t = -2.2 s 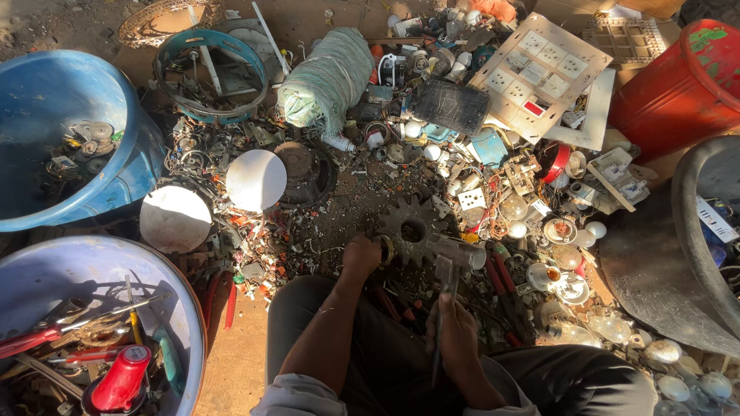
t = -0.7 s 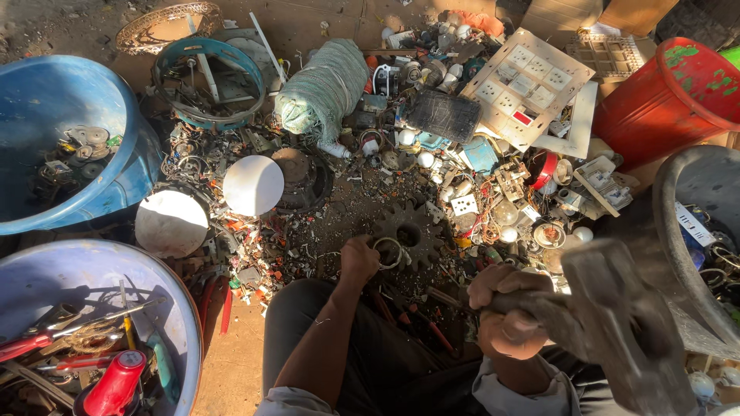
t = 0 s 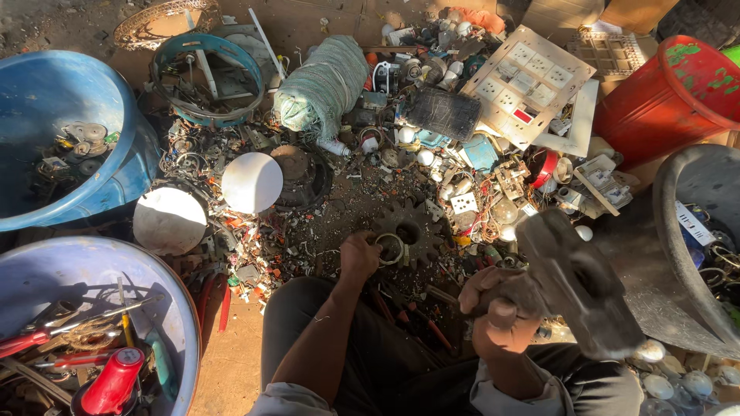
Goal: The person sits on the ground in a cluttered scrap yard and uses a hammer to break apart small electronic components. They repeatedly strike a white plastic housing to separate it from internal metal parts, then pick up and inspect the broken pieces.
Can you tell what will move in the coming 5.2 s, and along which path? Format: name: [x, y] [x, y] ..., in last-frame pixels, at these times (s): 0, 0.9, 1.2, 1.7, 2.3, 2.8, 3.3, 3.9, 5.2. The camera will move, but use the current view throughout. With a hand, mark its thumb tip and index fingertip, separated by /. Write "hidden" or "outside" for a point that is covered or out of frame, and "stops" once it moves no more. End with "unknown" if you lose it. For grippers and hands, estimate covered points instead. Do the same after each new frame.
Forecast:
steel hammer: [553, 289] [428, 251] [407, 252] [541, 259] [466, 234] [421, 245] [485, 292] [494, 283] [431, 265]
left hand: [381, 245]/[373, 235] [372, 243]/[365, 234] [382, 244]/[373, 256] [371, 257]/[370, 249] [374, 245]/[372, 241] [369, 243]/[367, 246] [375, 242]/[370, 240] [370, 244]/[363, 235] [377, 255]/[387, 245]
right hand: [498, 301]/[485, 283] [421, 271]/[422, 272] [411, 272]/[419, 289] [493, 293]/[481, 278] [454, 268]/[445, 277] [421, 271]/[426, 293] [439, 289]/[435, 266] [465, 300]/[454, 283] [412, 296]/[422, 271]

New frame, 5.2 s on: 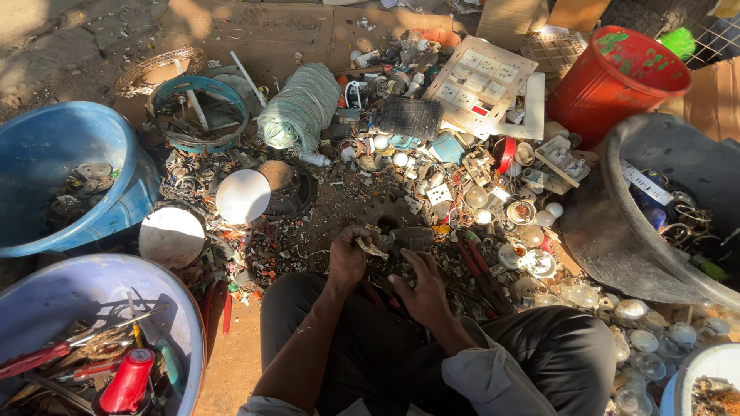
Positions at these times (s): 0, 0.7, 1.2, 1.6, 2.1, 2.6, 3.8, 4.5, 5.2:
steel hammer: [414, 252] [419, 265] [419, 265] [419, 265] [417, 264] [414, 263] [389, 234] [391, 234] [401, 229]
metal ring fitting: [370, 245] [685, 182] hidden hidden hidden hidden hidden hidden hidden
small beige lamp holder: hidden hidden [478, 200] [458, 209] [368, 245] [368, 240] [359, 236] stops
left hand: [364, 248]/[371, 237] [382, 263]/[378, 255] [376, 265]/[367, 254] [384, 253]/[382, 252] [368, 260]/[350, 238] [355, 252]/[355, 228] [354, 250]/[359, 227] [355, 251]/[355, 232] [367, 250]/[354, 231]
right hand: [396, 278]/[403, 255] [608, 207]/[597, 208] [472, 213]/[487, 204] [449, 222]/[466, 209] [411, 273]/[428, 258] [410, 264]/[406, 270] [391, 258]/[400, 240] [390, 254]/[401, 235] [400, 255]/[406, 237]

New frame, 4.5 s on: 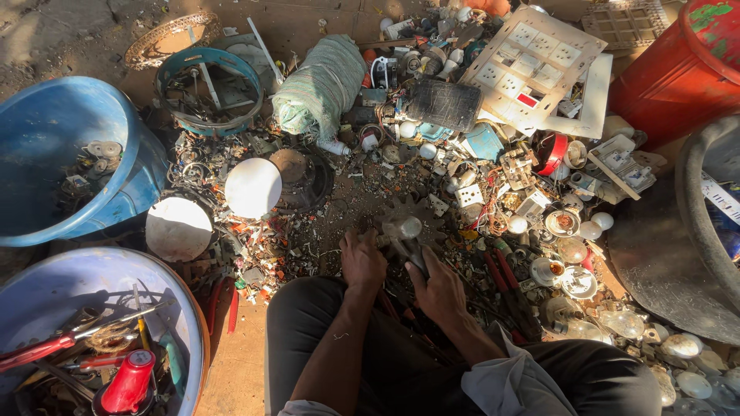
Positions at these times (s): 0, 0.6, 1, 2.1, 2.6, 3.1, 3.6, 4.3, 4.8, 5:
steel hammer: [410, 244] [422, 239] [417, 242] [415, 237] [436, 257] [441, 261] stops
small beige lamp holder: [377, 239] [380, 237] [378, 237] [381, 236] [381, 230] [420, 268] [371, 241] [370, 235] [362, 237] [405, 263]
small round metal collar: hidden hidden hidden hidden hidden [435, 262] [445, 259] [442, 252] [442, 262] [414, 280]
left hand: [371, 252]/[373, 230] [384, 252]/[372, 230] [382, 250]/[373, 229] [372, 243]/[371, 225] [381, 243]/[373, 225] [418, 278]/[419, 254] [381, 245]/[367, 230] [381, 241]/[366, 227] [368, 236]/[361, 227] [407, 264]/[400, 248]
right hand: [409, 264]/[422, 242] [419, 266]/[427, 244] [416, 268]/[424, 251] [414, 265]/[420, 245] [427, 266]/[427, 274] [432, 268]/[438, 254] [443, 264]/[452, 247] [456, 260]/[449, 242] [447, 260]/[442, 250] [423, 286]/[425, 267]

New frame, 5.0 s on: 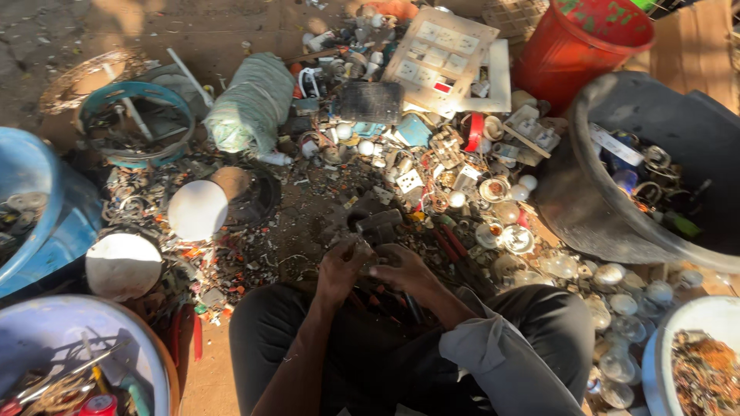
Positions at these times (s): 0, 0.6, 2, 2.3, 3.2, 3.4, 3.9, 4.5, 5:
steel hammer: [385, 233] [385, 233] [374, 214] [356, 229] [363, 224] [361, 227] [373, 218] [388, 248] [388, 232]
small grey electrical fitting: hidden hidden [342, 236] [338, 239] [339, 232] [341, 233] [339, 235] [344, 224] [447, 225]
left hand: [363, 250]/[355, 239] [379, 249]/[371, 238] [347, 243]/[337, 229] [343, 246]/[338, 230] [347, 237]/[338, 232] [348, 242]/[337, 234] [345, 243]/[338, 237] [349, 226]/[349, 220] [390, 245]/[377, 222]
right hand: [381, 268]/[381, 252] [547, 247]/[552, 230] [377, 248]/[387, 217] [368, 256]/[370, 222] [369, 252]/[376, 220] [369, 254]/[374, 222] [379, 247]/[390, 217] [380, 262]/[389, 249] [448, 206]/[446, 202]

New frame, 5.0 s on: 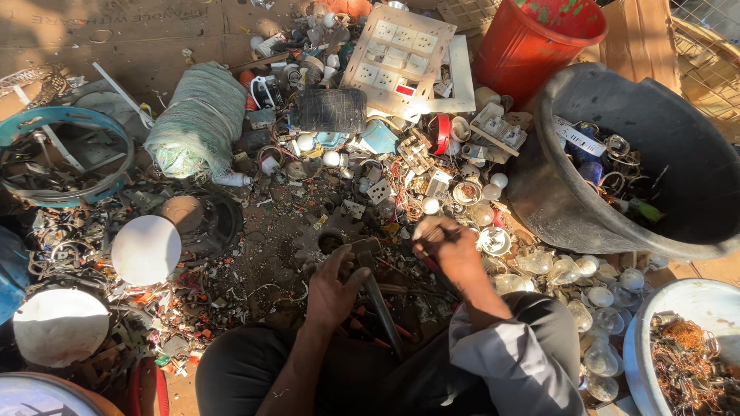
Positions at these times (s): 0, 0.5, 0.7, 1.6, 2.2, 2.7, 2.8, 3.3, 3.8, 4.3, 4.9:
steel hammer: [370, 281] [370, 281] [370, 281] [370, 281] [360, 278] [333, 261] [350, 236] [351, 238] [328, 250] [392, 277] [385, 321]
black square socket body: [439, 185] [439, 185] [438, 189] [356, 285] [310, 260] [310, 256] [312, 253] [311, 256] [309, 259] [302, 257] [344, 279]
white socket faceplate: hidden hidden hidden [364, 272] [318, 251] [320, 245] [323, 246] [322, 249] [317, 250] [312, 251] [351, 273]
left hand: [364, 271]/[348, 246] [326, 257]/[314, 245] [325, 256]/[313, 245] [368, 296]/[349, 256] [322, 269]/[300, 237] [324, 270]/[283, 236] [326, 269]/[285, 234] [323, 266]/[282, 233] [320, 272]/[283, 239] [319, 267]/[305, 247] [351, 290]/[348, 261]
right hand: [420, 225]/[417, 219] [429, 193]/[445, 191] [428, 194]/[451, 185] [375, 281]/[359, 301] [358, 276]/[356, 283] [346, 277]/[352, 260] [356, 263]/[359, 255] [357, 261]/[363, 263] [341, 270]/[353, 274] [381, 283]/[382, 289] [355, 297]/[359, 269]

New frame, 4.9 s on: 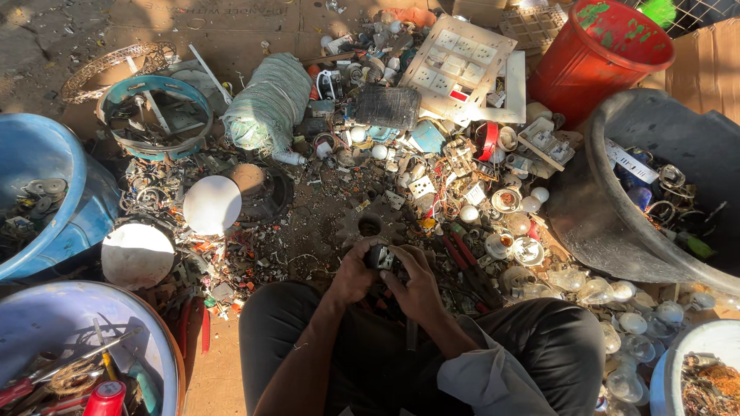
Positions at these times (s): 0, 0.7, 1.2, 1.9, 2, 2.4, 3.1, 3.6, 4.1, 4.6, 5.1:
black square socket body: [379, 257] [378, 266] [377, 256] [383, 236] [386, 230] [366, 247] [389, 230] [419, 240] [422, 247] [366, 227] [368, 228]
white socket faceplate: [385, 258] [383, 267] [409, 263] [376, 274] stops
left hand: [383, 272]/[385, 244] [382, 282]/[390, 254] [379, 272]/[381, 241] [348, 239]/[364, 238] [323, 234]/[342, 234] [357, 262]/[343, 245] [375, 255]/[362, 234] [358, 236]/[359, 252] [383, 241]/[377, 243] [312, 203]/[322, 206] [332, 205]/[334, 209]
right hand: [387, 277]/[394, 252] [391, 276]/[394, 267] [407, 258]/[416, 255] [398, 237]/[395, 225] [382, 243]/[397, 220] [360, 257]/[369, 231] [398, 223]/[393, 217] [438, 229]/[416, 233] [444, 240]/[428, 240] [381, 239]/[367, 233] [383, 243]/[379, 242]

